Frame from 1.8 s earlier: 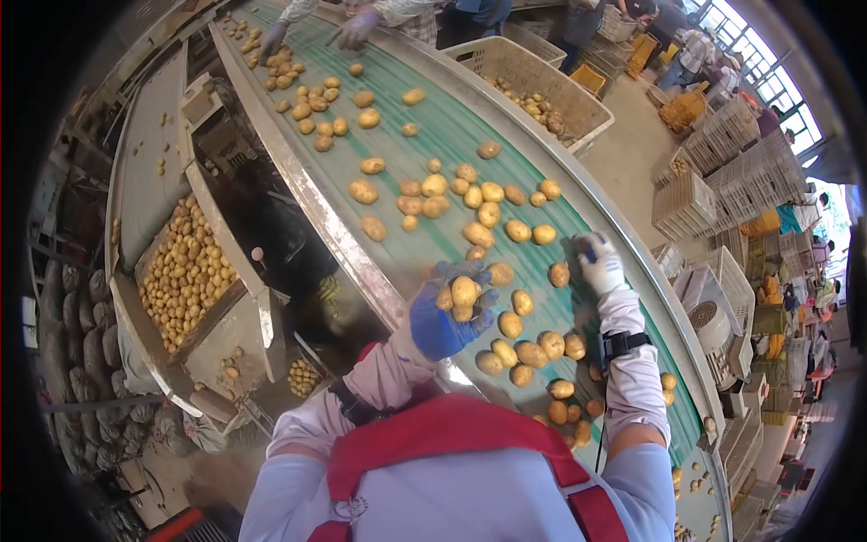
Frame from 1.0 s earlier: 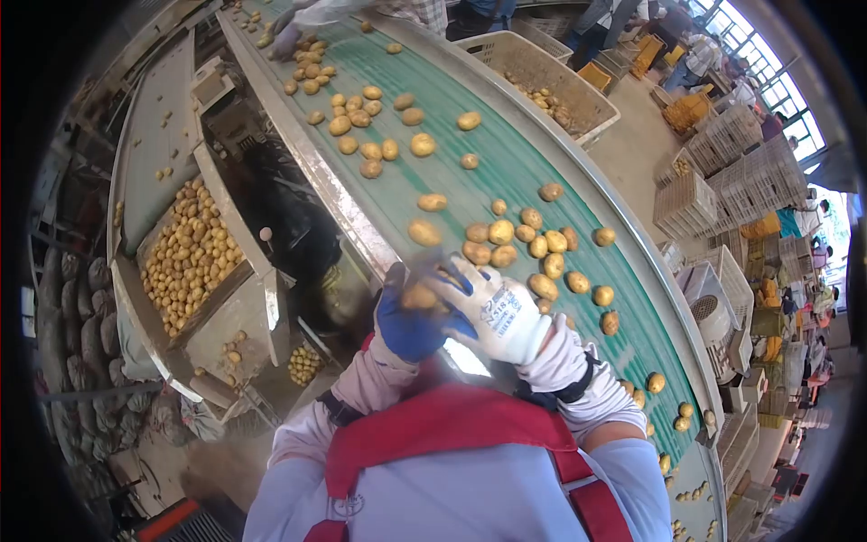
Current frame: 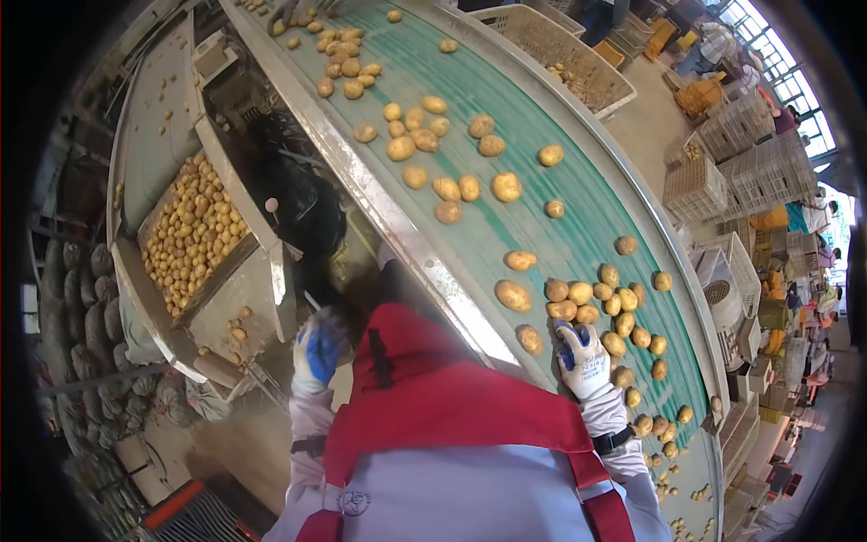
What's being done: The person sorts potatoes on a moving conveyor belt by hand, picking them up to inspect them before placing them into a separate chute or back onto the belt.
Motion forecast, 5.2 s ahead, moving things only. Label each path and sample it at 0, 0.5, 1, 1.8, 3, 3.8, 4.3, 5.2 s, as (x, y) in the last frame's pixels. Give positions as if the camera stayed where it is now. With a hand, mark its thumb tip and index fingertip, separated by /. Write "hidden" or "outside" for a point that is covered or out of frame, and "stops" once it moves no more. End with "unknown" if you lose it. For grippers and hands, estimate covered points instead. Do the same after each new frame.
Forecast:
handful of small potatoes: hidden (628, 309) (604, 287) (351, 304) hidden hidden hidden hidden
handful of small potatoes: hidden hidden hidden hidden (469, 181) (394, 265) (284, 361) hidden
left hand: (310, 324)/(321, 313) (500, 264)/(513, 241) (464, 214)/(473, 195) (334, 300)/(349, 269) (417, 197)/(415, 161) (374, 248)/(408, 241) (276, 368)/(284, 367) (415, 180)/(416, 146)
right hand: (560, 355)/(558, 329) (645, 306)/(634, 282) (602, 294)/(607, 267) (419, 293)/(388, 255) (470, 192)/(465, 169) (472, 241)/(454, 194) (498, 258)/(481, 222) (510, 234)/(501, 196)

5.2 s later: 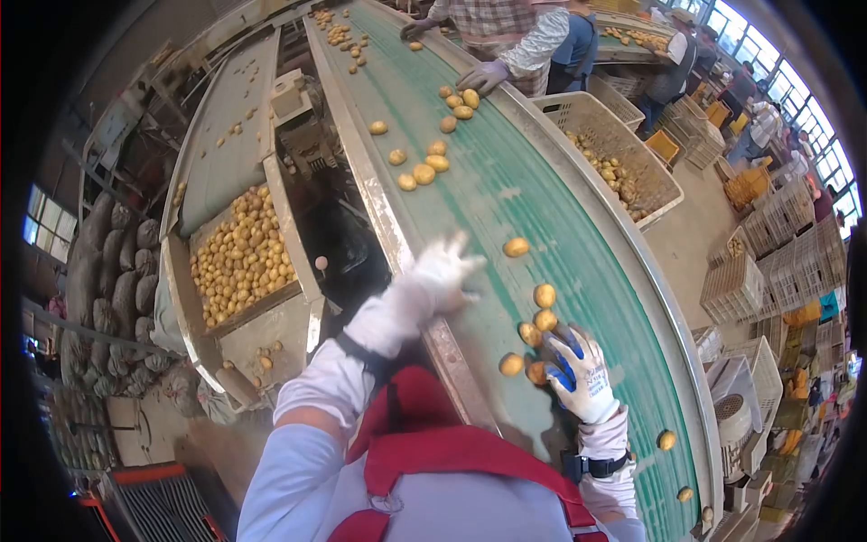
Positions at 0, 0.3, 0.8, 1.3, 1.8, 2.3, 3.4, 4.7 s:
left hand: (473, 295)/(481, 258) (451, 266)/(458, 238) (425, 237)/(417, 202) (424, 237)/(420, 205) (420, 236)/(417, 204) (421, 237)/(416, 206) (414, 229)/(411, 204) (420, 229)/(421, 211)
right hand: (547, 376)/(549, 339) (533, 356)/(534, 321) (545, 390)/(548, 362) (555, 426)/(562, 397) (557, 420)/(561, 388) (507, 404)/(502, 379) (467, 401)/(455, 367) (446, 250)/(444, 224)

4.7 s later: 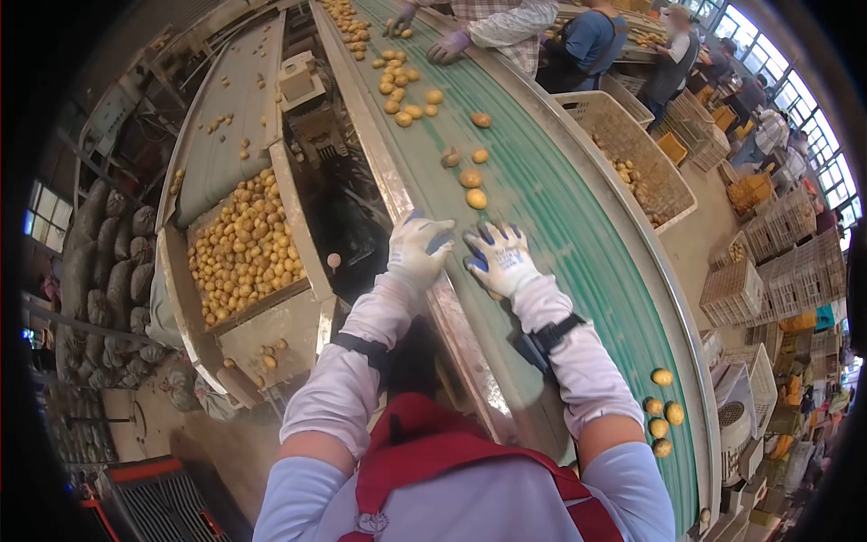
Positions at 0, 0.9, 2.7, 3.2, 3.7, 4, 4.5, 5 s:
small yellow potato: (480, 156) (517, 240) (310, 412) hidden hidden hidden hidden hidden
left hand: (448, 244)/(450, 225) (448, 244)/(449, 225) (306, 410)/(316, 406) (483, 338)/(489, 298) (521, 350)/(537, 328) (465, 262)/(469, 237) (468, 259)/(463, 219) (474, 267)/(479, 240)
right hand: (472, 265)/(470, 238) (518, 241)/(512, 231) (499, 460)/(483, 431) (518, 452)/(506, 423) (601, 415)/(604, 382) (559, 397)/(554, 361) (525, 376)/(518, 348) (552, 409)/(546, 376)

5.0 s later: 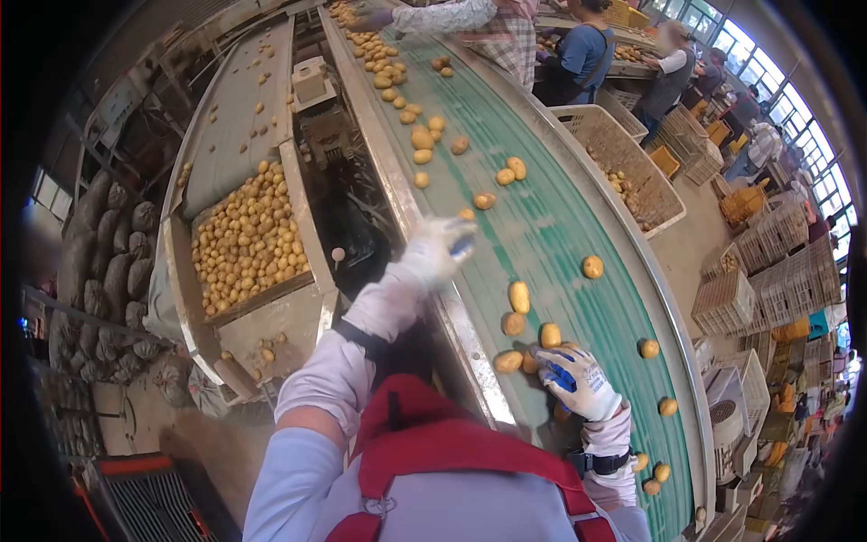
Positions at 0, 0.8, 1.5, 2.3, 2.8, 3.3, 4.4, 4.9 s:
dark brown potato: (459, 145) (489, 191) hidden hidden hidden hidden hidden hidden
handful of small potatoes: hidden hidden hidden hidden hidden hidden (446, 276) (475, 298)
left hand: (469, 253)/(473, 228) (438, 213)/(435, 182) (437, 212)/(433, 188) (511, 283)/(521, 258) (457, 239)/(465, 221) (448, 200)/(446, 177) (429, 269)/(451, 245) (457, 279)/(489, 271)
right hand: (544, 385)/(537, 353) (494, 202)/(481, 180) (622, 201)/(635, 174) (551, 340)/(545, 311) (516, 311)/(516, 277) (481, 244)/(478, 215) (472, 230)/(473, 214) (522, 292)/(515, 271)

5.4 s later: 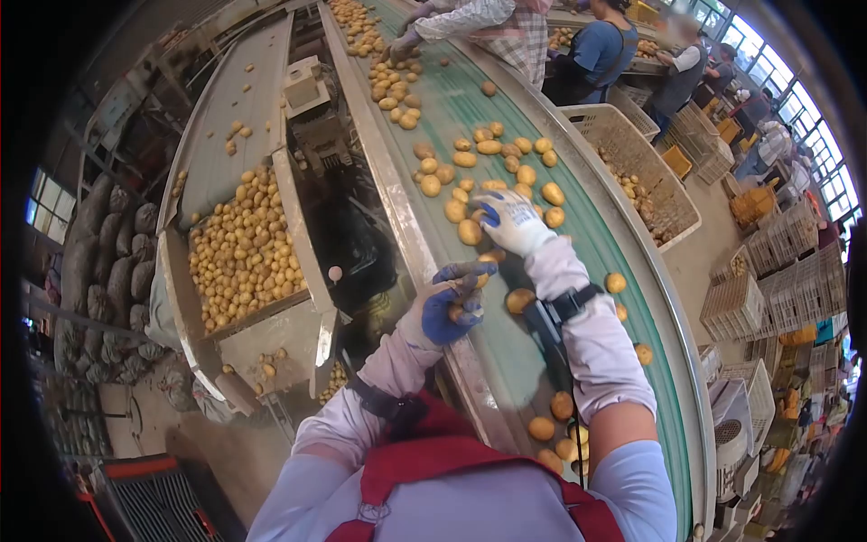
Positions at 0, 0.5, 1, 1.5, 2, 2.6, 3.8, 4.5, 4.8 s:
handful of small potatoes: (467, 293) (469, 301) (485, 370) (487, 379) (493, 393) (447, 404) hidden hidden hidden
handful of small potatoes: hidden hidden hidden hidden hidden hidden hidden (613, 322) (636, 339)
left hand: (464, 282)/(480, 269) (463, 285)/(487, 276) (463, 335)/(504, 330) (462, 351)/(507, 341) (468, 353)/(513, 356) (419, 365)/(468, 371) (355, 402)/(375, 392) (528, 394)/(544, 385) (510, 363)/(527, 353)
right hand: (482, 222)/(472, 202) (493, 276)/(480, 256) (550, 274)/(547, 248) (557, 266)/(557, 246) (513, 358)/(511, 328) (626, 283)/(624, 264) (549, 331)/(550, 302) (616, 336)/(617, 309) (644, 333)/(636, 312)

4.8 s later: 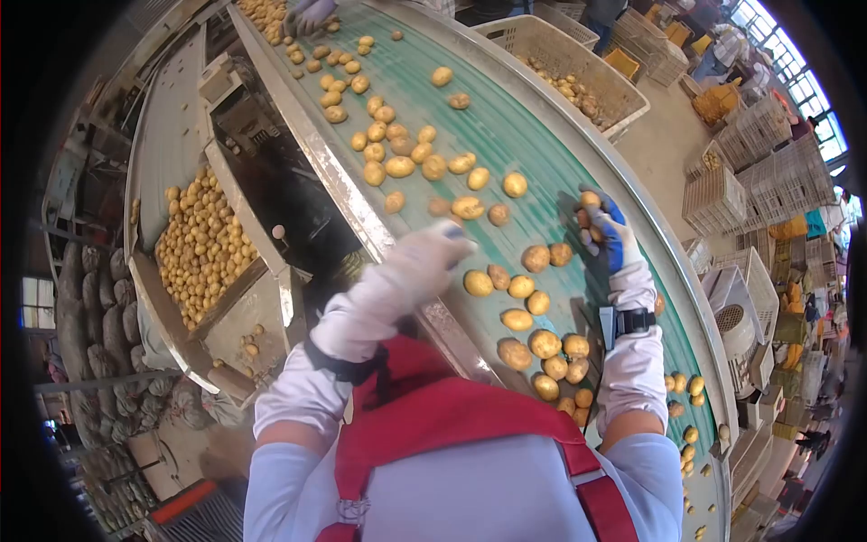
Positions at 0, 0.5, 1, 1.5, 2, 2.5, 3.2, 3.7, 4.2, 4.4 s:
handful of small potatoes: (589, 217) (477, 298) (429, 304) (389, 316) (297, 384) hidden hidden hidden hidden hidden
handful of small potatoes: hidden hidden hidden hidden hidden hidden (509, 239) (490, 275) (334, 346) (303, 379)
left hand: (450, 264)/(467, 251) (463, 270)/(502, 265) (400, 276)/(449, 262) (347, 295)/(384, 278) (280, 387)/(289, 377) (332, 308)/(335, 285) (432, 219)/(437, 197) (434, 277)/(474, 256) (301, 334)/(322, 310) (279, 375)/(292, 361)
right hand: (594, 207)/(582, 190) (499, 304)/(482, 265) (504, 284)/(496, 257) (461, 260)/(457, 231) (446, 196)/(435, 176) (517, 139)/(520, 128) (508, 254)/(509, 225) (493, 304)/(490, 258) (412, 303)/(396, 263) (449, 260)/(441, 229)

